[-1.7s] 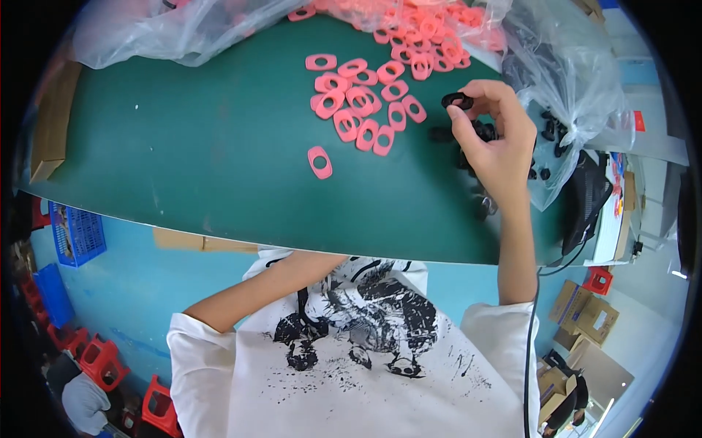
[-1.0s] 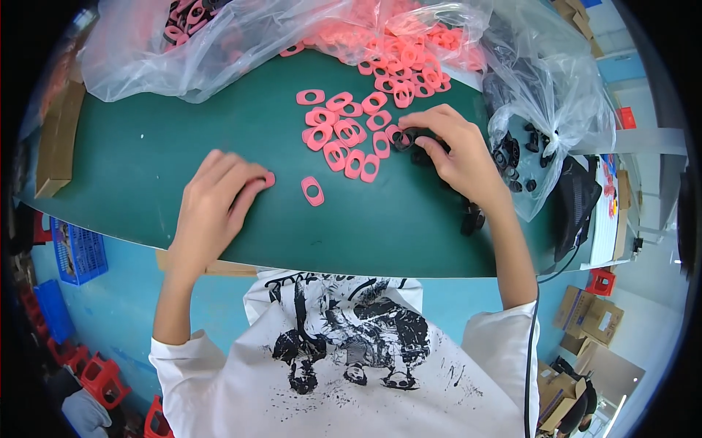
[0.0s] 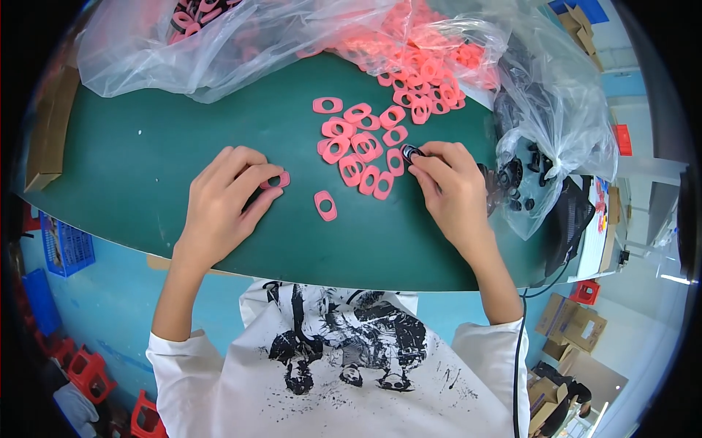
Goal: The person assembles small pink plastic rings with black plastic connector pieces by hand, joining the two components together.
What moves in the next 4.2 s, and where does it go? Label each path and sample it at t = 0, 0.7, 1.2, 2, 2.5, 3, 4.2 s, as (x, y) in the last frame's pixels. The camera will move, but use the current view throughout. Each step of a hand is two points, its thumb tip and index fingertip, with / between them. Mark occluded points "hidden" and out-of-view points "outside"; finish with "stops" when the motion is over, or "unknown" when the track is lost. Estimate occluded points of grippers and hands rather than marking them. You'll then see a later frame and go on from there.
pink plastic ring: (275, 180) (289, 188) (299, 194) (299, 194) hidden hidden hidden
black plastic connector: (412, 154) (397, 238) stops
pink plastic ring: hidden hidden (268, 149) hidden hidden (287, 156) (287, 156)
pink plastic ring: (383, 185) (383, 185) (383, 185) (383, 185) (385, 184) (380, 198) (383, 206)
black plastic connector: hidden hidden hidden (431, 214) hidden hidden (445, 223)
left hand: (273, 189)/(274, 175) (323, 162)/(331, 148) (254, 155)/(261, 146) (309, 162)/(317, 148) (319, 192)/(321, 182) (347, 205)/(356, 194) (349, 203)/(363, 198)
right hand: (416, 168)/(419, 157) (398, 247)/(398, 241) (423, 256)/(435, 242) (432, 226)/(436, 216) (388, 207)/(395, 191) (396, 202)/(399, 187) (418, 246)/(433, 225)

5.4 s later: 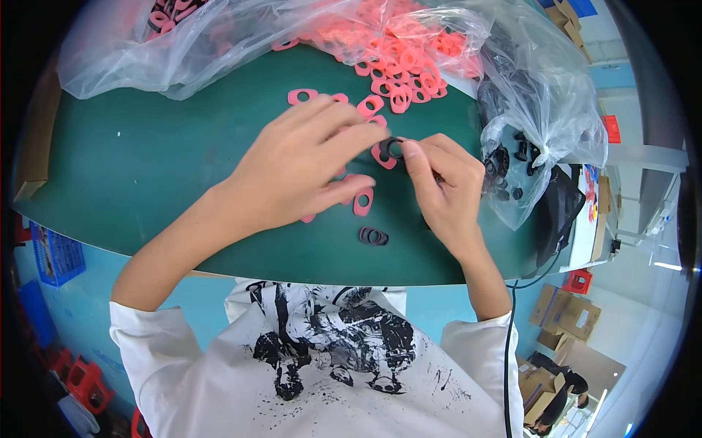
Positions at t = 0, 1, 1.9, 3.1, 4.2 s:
black plastic connector: (374, 235) (374, 235) (374, 235) (233, 213) (237, 207)
pink plastic ring: (383, 157) hidden hidden (363, 202) hidden
black plastic connector: (393, 147) hidden hidden (368, 196) (363, 195)
black plastic connector: hidden (431, 218) (399, 209) (369, 237) hidden
left hand: (355, 164)/(372, 146) (398, 197)/(407, 190) (363, 162)/(374, 156) (224, 229)/(226, 218) (348, 366)/(339, 364)
right hand: (404, 147)/(401, 146) (432, 231)/(447, 219) (404, 217)/(399, 196) (366, 217)/(377, 208) (356, 218)/(364, 211)

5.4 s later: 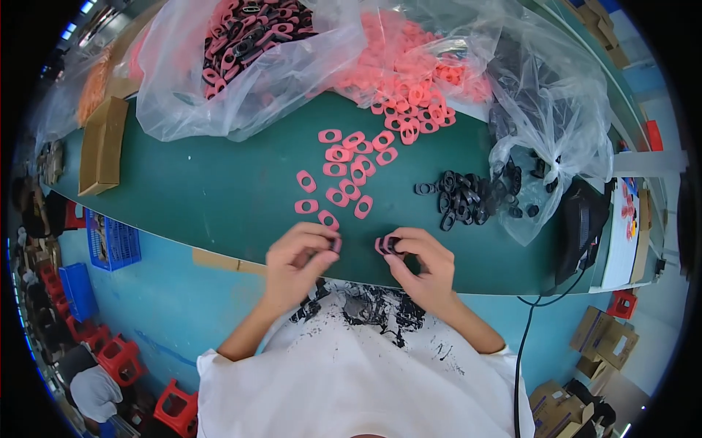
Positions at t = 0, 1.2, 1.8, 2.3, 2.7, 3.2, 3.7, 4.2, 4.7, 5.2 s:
black plastic connector: (424, 188) (424, 188) (407, 197) (393, 203) (302, 203) (291, 229) (312, 205) (301, 203) (299, 212) (299, 210)
black plastic connector: hidden (451, 221) (428, 229) (410, 235) (397, 240) (391, 238) (392, 238) (396, 235) (402, 214) (377, 216)
left hand: (333, 254)/(331, 246) (320, 242)/(340, 208) (393, 194)/(413, 171) (384, 221)/(391, 198) (304, 223)/(299, 211) (289, 241)/(286, 233) (308, 216)/(308, 209) (296, 214)/(297, 207) (294, 221)/(295, 214) (293, 220)/(295, 212)
right hand: (384, 257)/(386, 246) (343, 292)/(351, 218) (426, 217)/(445, 176) (425, 227)/(432, 218) (398, 254)/(401, 245) (394, 253)/(394, 229) (396, 250)/(393, 228) (398, 246)/(395, 226) (407, 224)/(394, 208) (385, 226)/(375, 211)

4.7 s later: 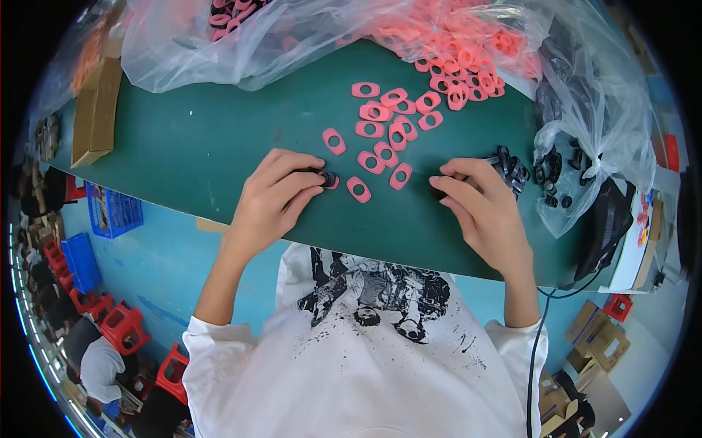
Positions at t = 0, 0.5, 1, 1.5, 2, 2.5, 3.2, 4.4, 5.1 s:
pink plastic ring: (328, 182) (329, 181) (329, 183) (322, 180) (313, 177) (303, 173) hidden hidden hidden
black plastic connector: (322, 177) (320, 175) (327, 180) (330, 182) (327, 180) (298, 163) stops
black plastic connector: (441, 188) (408, 187) (403, 181) (396, 186) (399, 200) (398, 206) stops
black plastic connector: (465, 169) (465, 169) (465, 169) (465, 169) (465, 169) (451, 172) hidden (359, 191) (360, 196)
left hand: (315, 187)/(317, 180) (314, 186)/(316, 177) (314, 189)/(319, 182) (314, 194)/(322, 186) (306, 190)/(318, 181) (297, 177)/(304, 178) (299, 173)/(293, 165) (346, 205)/(358, 192) (342, 206)/(359, 196)
right hand: (446, 201)/(436, 181) (419, 199)/(410, 182) (409, 198)/(406, 177) (403, 198)/(399, 179) (398, 212)/(397, 190) (444, 192)/(451, 180) (367, 216)/(384, 193) (425, 193)/(425, 178) (425, 191)/(425, 164)

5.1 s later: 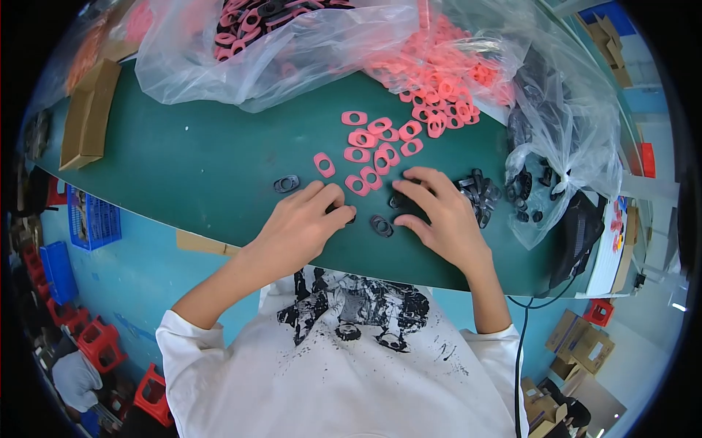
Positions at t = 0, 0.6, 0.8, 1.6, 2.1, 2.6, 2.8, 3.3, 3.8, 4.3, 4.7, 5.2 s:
black plastic connector: (286, 184) (286, 184) (286, 184) (286, 184) (286, 184) (309, 191) (352, 215) (358, 219) hidden hidden hidden hidden
black plastic connector: (381, 226) (381, 226) (381, 226) (381, 226) (381, 226) (379, 226) (369, 213) (376, 228) hidden hidden hidden hidden
black plastic connector: (346, 216) (333, 225) (329, 225) (309, 221) (270, 188) (300, 188) (342, 215) (349, 213) hidden hidden hidden hidden
black plastic connector: (398, 201) (373, 178) (372, 176) (395, 193) (406, 202) (385, 226) (378, 214) (383, 232) hidden hidden hidden hidden
left hand: (328, 225)/(344, 216) (325, 237)/(332, 226) (324, 236)/(327, 228) (306, 231)/(304, 225) (271, 198)/(265, 190) (301, 203)/(298, 191) (341, 226)/(342, 212) (344, 230)/(341, 189) (364, 276)/(384, 247) (341, 209)/(376, 225) outside/(264, 6) (347, 68)/(368, 44)
right hand: (404, 212)/(405, 187) (377, 195)/(377, 183) (377, 193)/(378, 181) (400, 207)/(396, 196) (413, 215)/(413, 205) (385, 239)/(388, 230) (368, 232)/(375, 218) (373, 255)/(378, 207) (342, 307)/(326, 269) (325, 292)/(333, 233) (460, 217)/(504, 179) (430, 204)/(437, 176)

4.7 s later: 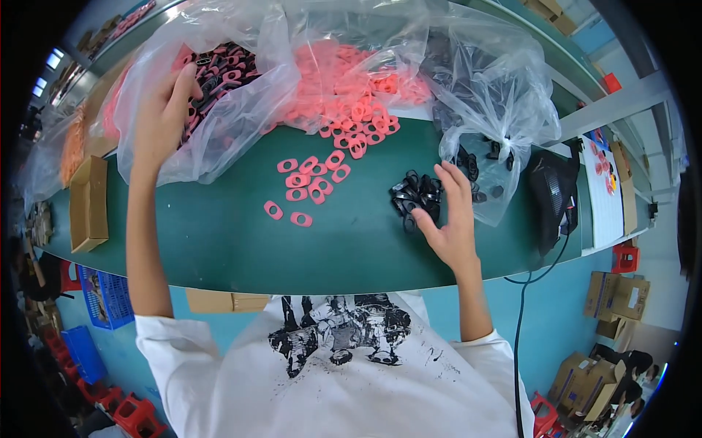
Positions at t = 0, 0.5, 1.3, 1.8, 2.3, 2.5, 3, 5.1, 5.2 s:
left hand: (185, 72)/(190, 104) (257, 133)/(261, 109) (282, 186)/(287, 152) (286, 190)/(289, 182) (280, 203)/(279, 197) (282, 213)/(280, 206) (283, 203)/(278, 199) (363, 251)/(358, 232) (378, 249)/(372, 228)
right hand: (407, 219)/(435, 169) (382, 216)/(377, 190) (348, 173)/(337, 161) (358, 200)/(355, 191) (354, 202)/(350, 194) (356, 192)/(349, 183) (352, 175)/(345, 169) (412, 231)/(408, 220) (426, 226)/(425, 213)

